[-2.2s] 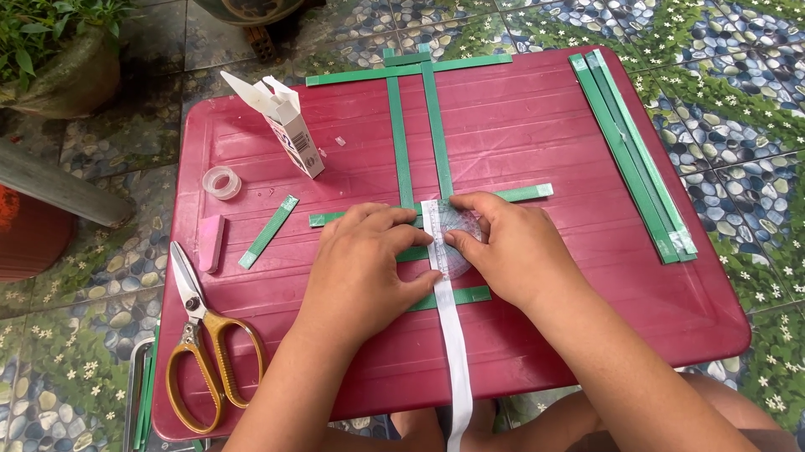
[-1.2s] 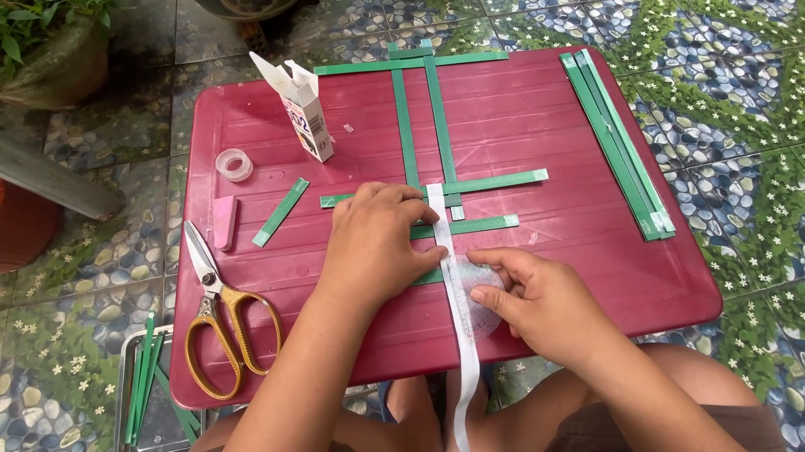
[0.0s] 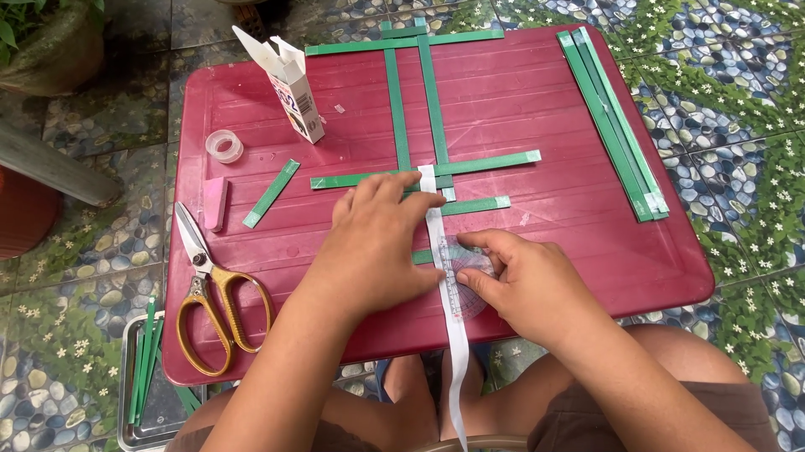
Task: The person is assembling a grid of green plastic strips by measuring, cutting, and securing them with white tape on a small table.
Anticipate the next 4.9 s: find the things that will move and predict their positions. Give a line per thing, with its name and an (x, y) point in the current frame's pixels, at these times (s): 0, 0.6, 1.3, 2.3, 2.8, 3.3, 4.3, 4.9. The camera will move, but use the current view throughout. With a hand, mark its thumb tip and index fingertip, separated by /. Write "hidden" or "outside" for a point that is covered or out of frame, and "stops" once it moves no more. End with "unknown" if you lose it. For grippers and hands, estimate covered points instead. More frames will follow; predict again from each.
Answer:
clear plastic protractor: (467, 277) (464, 276) (509, 384) (516, 370) (517, 446) (548, 399) (514, 405) (501, 400)
long white tape strip: (453, 311) (455, 317) (450, 319) (446, 311) (450, 328) (449, 302) (451, 272) (449, 268)
left hand: (434, 279)/(438, 206) (443, 320)/(446, 214) (445, 323)/(443, 213) (442, 330)/(442, 220) (441, 330)/(442, 219) (426, 315)/(437, 223) (437, 332)/(430, 223) (433, 332)/(431, 228)
right hand: (468, 274)/(463, 242) (470, 274)/(463, 238) (511, 370)/(515, 367) (526, 346)/(528, 356) (463, 399)/(439, 401) (489, 325)/(454, 287) (462, 344)/(454, 325) (461, 328)/(460, 327)

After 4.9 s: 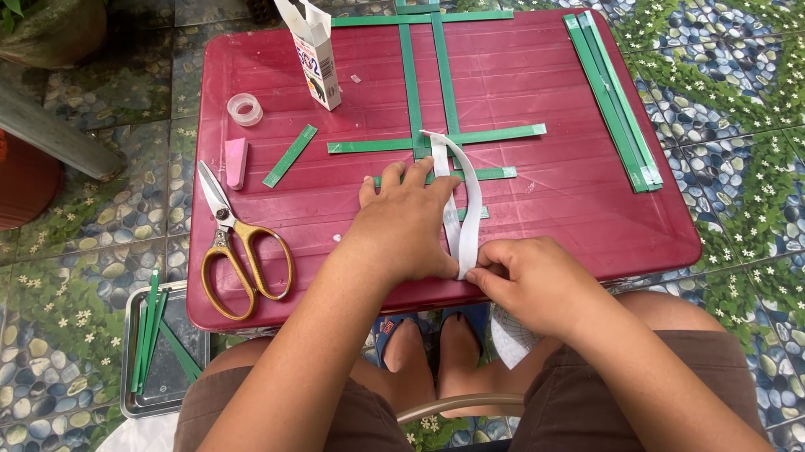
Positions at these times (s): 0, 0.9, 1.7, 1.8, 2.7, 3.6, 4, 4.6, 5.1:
long white tape strip: (468, 221) (458, 209) (457, 209) (457, 208) (454, 201) (454, 196) (450, 188) stops
left hand: (454, 277)/(452, 184) (452, 275)/(451, 186) (447, 279)/(453, 182) (454, 277)/(457, 178) (424, 118)/(434, 123) (428, 100)/(434, 104) (437, 87)/(442, 91) (445, 91)/(446, 73) (447, 221)/(443, 187)
right hand: (477, 276)/(476, 276) (469, 272)/(482, 278) (469, 272)/(480, 276) (470, 270)/(482, 273) (476, 264)/(474, 258) (484, 263)/(482, 250) (482, 263)/(480, 244) (482, 264)/(466, 230) (476, 263)/(464, 233)

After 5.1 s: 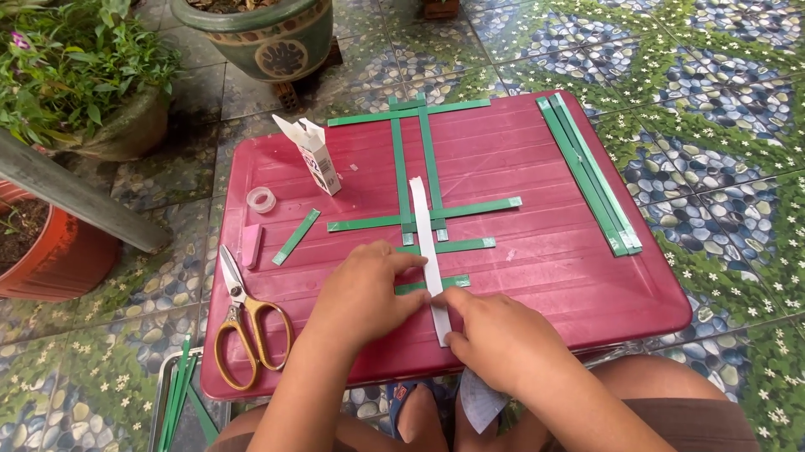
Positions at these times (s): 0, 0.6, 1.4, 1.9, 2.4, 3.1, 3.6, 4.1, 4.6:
left hand: (424, 295)/(423, 262) (444, 341)/(425, 268) (437, 260)/(420, 215) (434, 260)/(419, 216) (428, 254)/(417, 214) (422, 238)/(417, 215) (435, 256)/(422, 211) (436, 280)/(430, 231) (442, 275)/(426, 222)

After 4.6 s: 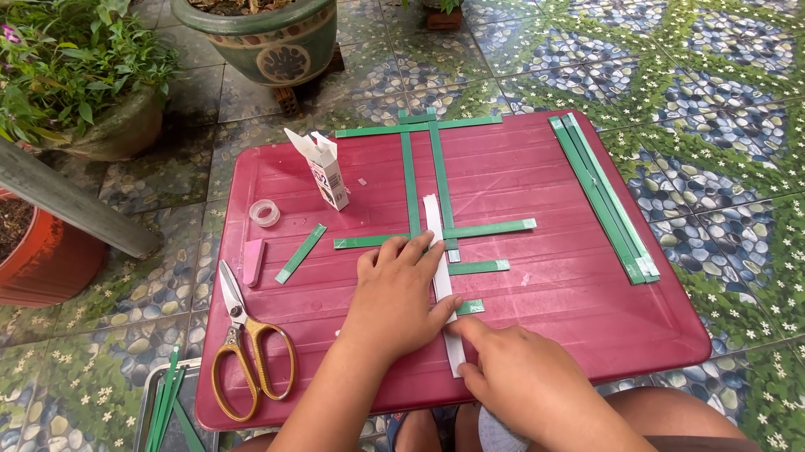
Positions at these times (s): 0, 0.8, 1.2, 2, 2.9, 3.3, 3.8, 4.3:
clear plastic protractor: (498, 434) (520, 409) (508, 338) (512, 358) (531, 373) (530, 378) (526, 385) hidden
long white tape strip: (443, 284) (445, 283) (459, 259) (460, 264) (466, 280) stops
left hand: (457, 302)/(442, 246) (433, 286)/(438, 242) (440, 256)/(444, 221) (442, 257)/(442, 223) (450, 256)/(449, 223) (453, 256)/(447, 222) stops
right hand: (466, 365)/(455, 332) (477, 340)/(467, 323) (477, 282)/(492, 277) (479, 312)/(485, 317) (479, 321)/(502, 336) (479, 324)/(502, 341) (475, 329)/(501, 343) (476, 331)/(492, 342)

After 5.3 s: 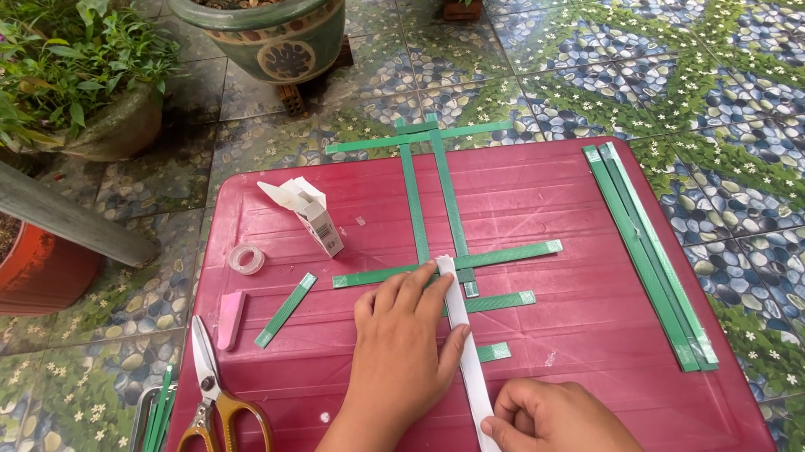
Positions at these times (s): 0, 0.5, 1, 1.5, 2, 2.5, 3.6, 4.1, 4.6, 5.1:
clear plastic protractor: hidden hidden outside (565, 427) (584, 429) stops
long white tape strip: (469, 357) (463, 370) (455, 417) (472, 412) (482, 445) (457, 383) outside outside stops
gold-handled scissors: (215, 404) (215, 404) (215, 404) (215, 404) (210, 401) outside (558, 396) (538, 416) stops
left hand: (466, 327)/(450, 280) (450, 351)/(436, 334) (461, 359)/(464, 359) (431, 363)/(448, 365) (465, 409)/(474, 391) (480, 406)/(477, 407) (447, 391)/(459, 393) (455, 392)/(458, 395) (460, 396)/(468, 403) (464, 400)/(469, 406)
right hand: (485, 426)/(506, 438) (477, 429)/(482, 425) outside (553, 393)/(549, 385) outside outside (536, 451)/(544, 440) outside outside outside

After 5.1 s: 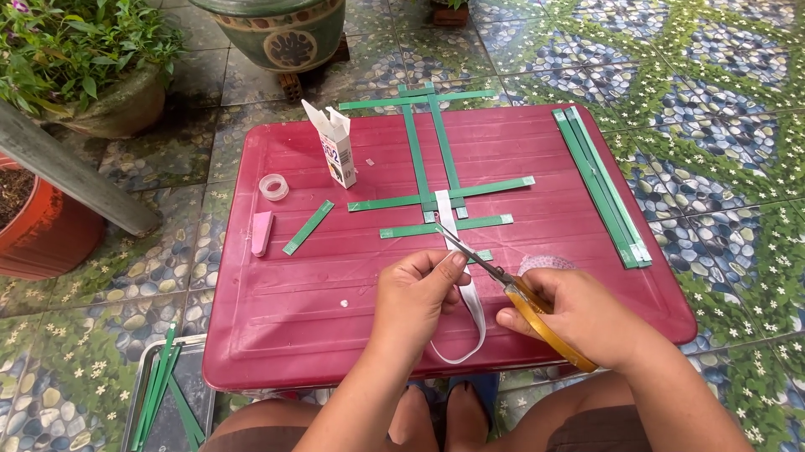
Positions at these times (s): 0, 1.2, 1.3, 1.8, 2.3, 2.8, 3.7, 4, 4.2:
long white tape strip: (474, 308) (473, 305) (474, 305) (473, 311) (479, 313) (480, 318) (459, 297) stops
gold-handled scissors: (516, 293) (521, 261) (512, 263) (582, 229) (561, 220) (562, 220) (483, 285) stops
left hand: (460, 256)/(463, 266) (423, 253)/(430, 261) (424, 257)/(432, 263) (447, 260)/(453, 267) (457, 264)/(461, 263) (467, 270)/(469, 274) (431, 240)/(438, 248) stops
right hand: (497, 316)/(532, 320) (504, 290)/(512, 275) (496, 294)/(507, 283) (588, 250)/(597, 256) (562, 238)/(572, 221) (574, 247)/(589, 231) (473, 304)/(472, 307) (470, 310)/(476, 315) (468, 309)/(479, 316)

